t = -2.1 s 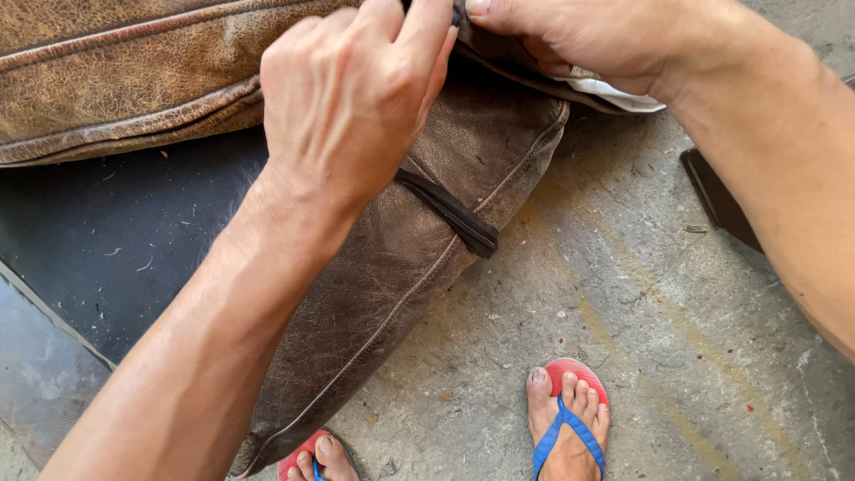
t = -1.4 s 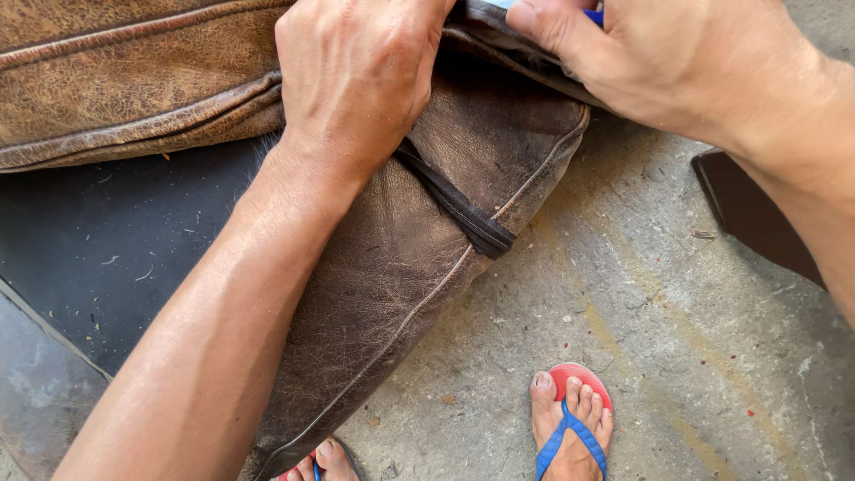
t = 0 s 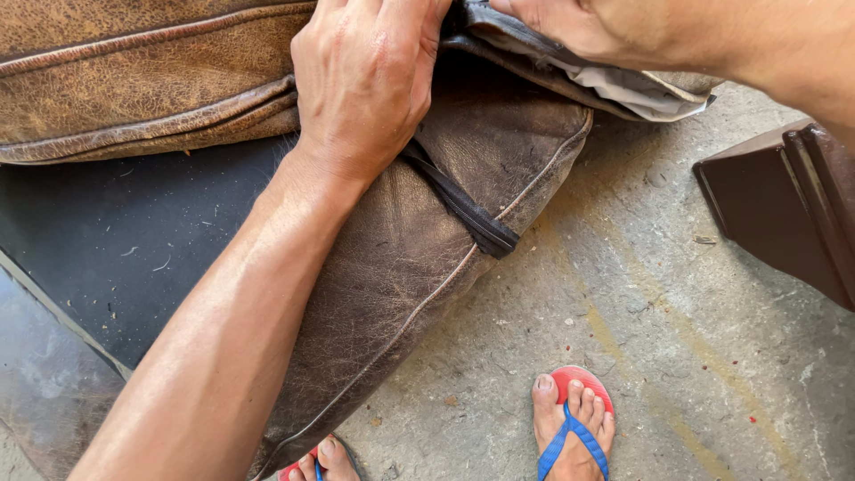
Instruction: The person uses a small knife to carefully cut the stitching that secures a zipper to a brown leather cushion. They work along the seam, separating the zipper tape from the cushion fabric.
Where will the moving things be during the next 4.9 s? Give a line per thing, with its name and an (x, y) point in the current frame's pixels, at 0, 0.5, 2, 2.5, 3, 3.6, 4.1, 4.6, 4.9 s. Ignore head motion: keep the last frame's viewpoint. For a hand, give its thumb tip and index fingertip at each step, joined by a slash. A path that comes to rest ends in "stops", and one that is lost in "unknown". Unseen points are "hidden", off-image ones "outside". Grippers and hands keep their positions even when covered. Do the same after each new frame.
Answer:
black zipper tape: (419, 160) (419, 157) (415, 152) (413, 153) (415, 150) (409, 155) (406, 151) (399, 140) (398, 136)
blue-handled thread snips: hidden hidden outside hidden hidden hidden (510, 6) (516, 0) (507, 2)
tan-brown leather cushion: (254, 47) (251, 46) (253, 38) (254, 39) (257, 38) (253, 37) (248, 38) (238, 40) (238, 39)
left hand: (424, 9)/outside (429, 4)/outside outside outside outside outside outside outside outside

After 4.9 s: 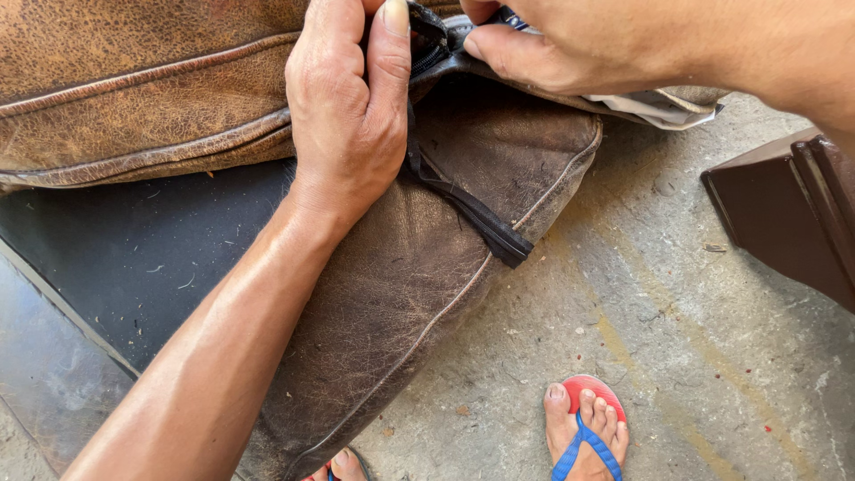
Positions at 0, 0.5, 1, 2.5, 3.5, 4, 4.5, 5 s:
black zipper tape: (417, 163) (413, 151) (412, 146) (403, 137) (399, 133) stops
blue-handled thread snips: (512, 19) (476, 1) hidden (458, 14) (455, 14) hidden hidden hidden
tan-brown leather cushion: (254, 64) (248, 57) (250, 59) (237, 59) stops
left hand: (396, 3)/(395, 20) (379, 1)/(383, 18) outside/(382, 21) (359, 11)/(369, 14) (356, 8)/(370, 27) (349, 9)/(364, 19) (346, 7)/(364, 22) (349, 10)/(366, 34)

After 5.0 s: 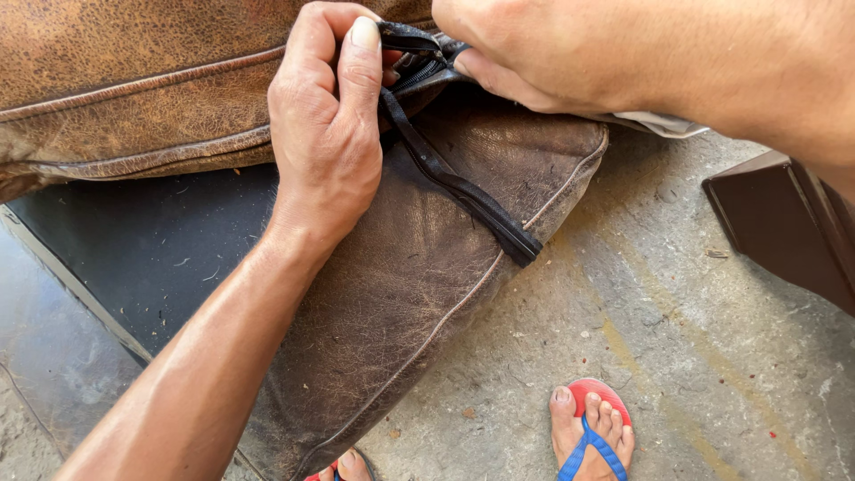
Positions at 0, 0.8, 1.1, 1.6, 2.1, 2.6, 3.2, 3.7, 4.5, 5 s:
black zipper tape: (407, 134) (396, 130) (390, 129) (390, 129) (384, 129) (377, 130) stops
blue-handled thread snips: hidden hidden (461, 24) hidden hidden hidden hidden hidden (504, 47) (515, 48)
tan-brown leather cushion: (247, 67) (232, 66) (224, 67) (224, 63) (211, 63) (191, 61) (192, 63) (190, 66) (169, 76) (190, 68)
left hand: (364, 21)/(378, 44) (341, 20)/(358, 48) (332, 22)/(350, 39) (332, 14)/(352, 46) (321, 16)/(342, 37) (306, 19)/(326, 44) (319, 14)/(335, 36) (315, 19)/(336, 42) (305, 17)/(329, 34) (312, 22)/(339, 49)

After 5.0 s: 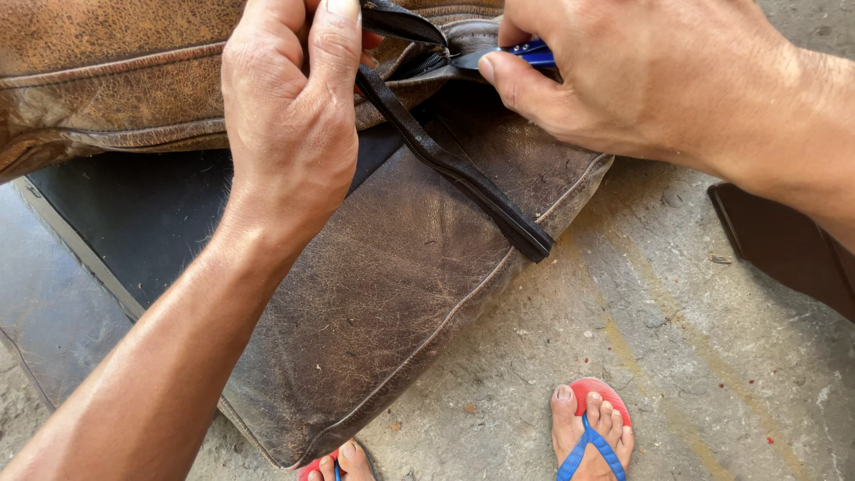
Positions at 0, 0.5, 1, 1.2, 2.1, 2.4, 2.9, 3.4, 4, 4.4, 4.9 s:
black zipper tape: (395, 114) (387, 109) (372, 107) (368, 106) (345, 109) (345, 112) (340, 122) (343, 125) (328, 140) (324, 140) (312, 139)
blue-handled thread snips: (521, 53) (511, 46) (517, 26) (493, 14) (460, 13) (446, 27) (457, 43) (448, 36) (443, 38) (459, 46) (480, 56)
tan-brown leather cushion: (203, 56) (193, 56) (167, 57) (162, 60) (329, 55) (340, 57) (355, 63) (356, 62) (348, 8) stops
left hand: (342, 5)/(364, 36) (330, 1)/(357, 15) outside/(340, 26) outside/(331, 35) outside/(305, 32) outside/(305, 34) (272, 16)/(300, 48) (275, 13)/(301, 51) (262, 29)/(284, 57) (264, 26)/(280, 53) (246, 24)/(266, 53)

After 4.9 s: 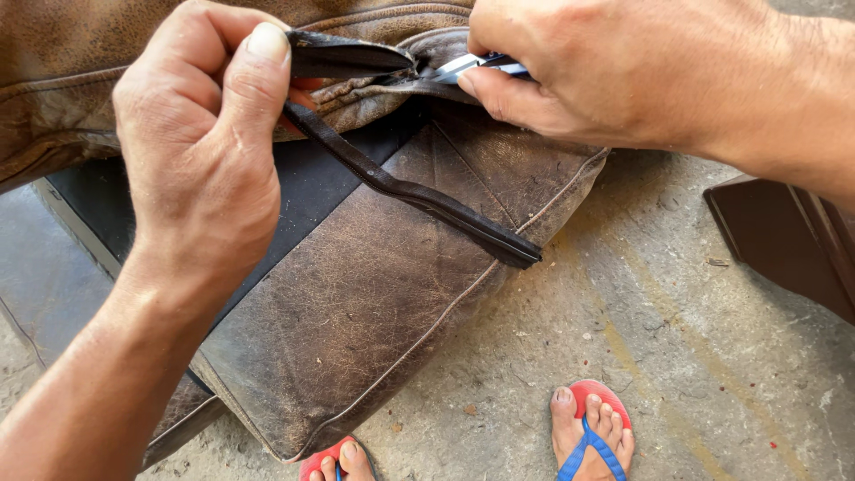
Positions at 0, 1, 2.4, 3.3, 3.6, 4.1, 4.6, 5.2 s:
black zipper tape: (329, 138) (326, 136) (325, 140) (327, 145) (312, 143) (306, 179) (441, 162) (469, 200)
blue-handled thread snips: (484, 65) (482, 72) (470, 67) (468, 70) (469, 76) (635, 31) (414, 23) (472, 51)
tan-brown leather cushion: (354, 19) (353, 18) (357, 29) (357, 33) (361, 27) (345, 10) outside (340, 35)
left hand: (271, 29)/(287, 57) (257, 22)/(272, 68) (252, 37)/(278, 86) (258, 36)/(285, 83) (228, 30)/(262, 68) (264, 72)/(288, 84) (370, 34)/(356, 104) (442, 92)/(458, 110)
right hand: (559, 396)/(598, 396) (469, 106)/(511, 74) (450, 86)/(499, 57) (445, 90)/(482, 57) (452, 89)/(496, 69) (539, 14)/(550, 20) outside/(381, 32) outside/(442, 60)

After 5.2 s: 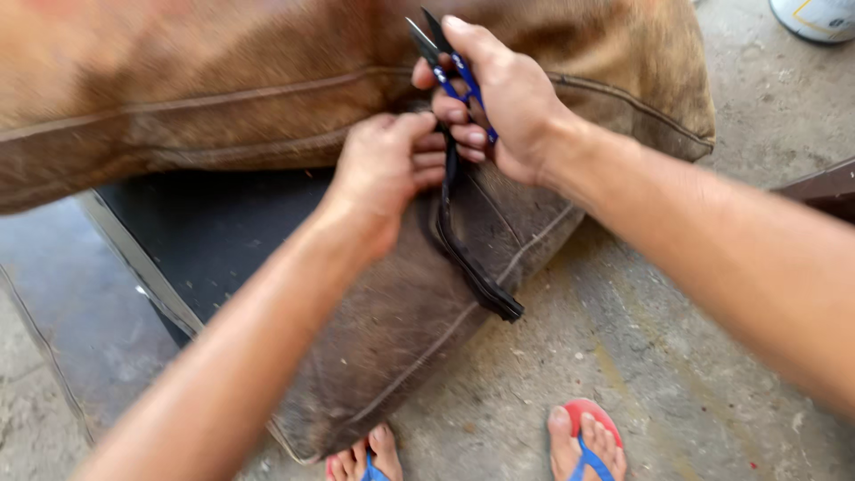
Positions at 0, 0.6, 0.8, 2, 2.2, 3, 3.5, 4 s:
black zipper tape: (446, 207) (447, 232) (441, 241) (442, 241) (443, 241) (449, 227) (447, 242) (419, 240)
blue-handled thread snips: (454, 77) (511, 95) (522, 105) (523, 148) (521, 144) (528, 129) (483, 172) (475, 145)
tan-brown leather cushion: (341, 60) (341, 60) (341, 60) (341, 60) (341, 60) (341, 60) (341, 60) (308, 67)
left hand: (427, 110)/(440, 127) (464, 162)/(459, 139) (463, 167)/(456, 130) (483, 196)/(473, 161) (480, 197)/(474, 159) (472, 178)/(455, 173) (449, 120)/(466, 133) (445, 111)/(451, 122)
right hand: (461, 24)/(428, 83) (558, 51)/(488, 102) (570, 72)/(497, 115) (562, 121)/(497, 174) (557, 122)/(494, 171) (546, 119)/(498, 157) (441, 180)/(449, 162) (450, 146)/(451, 109)

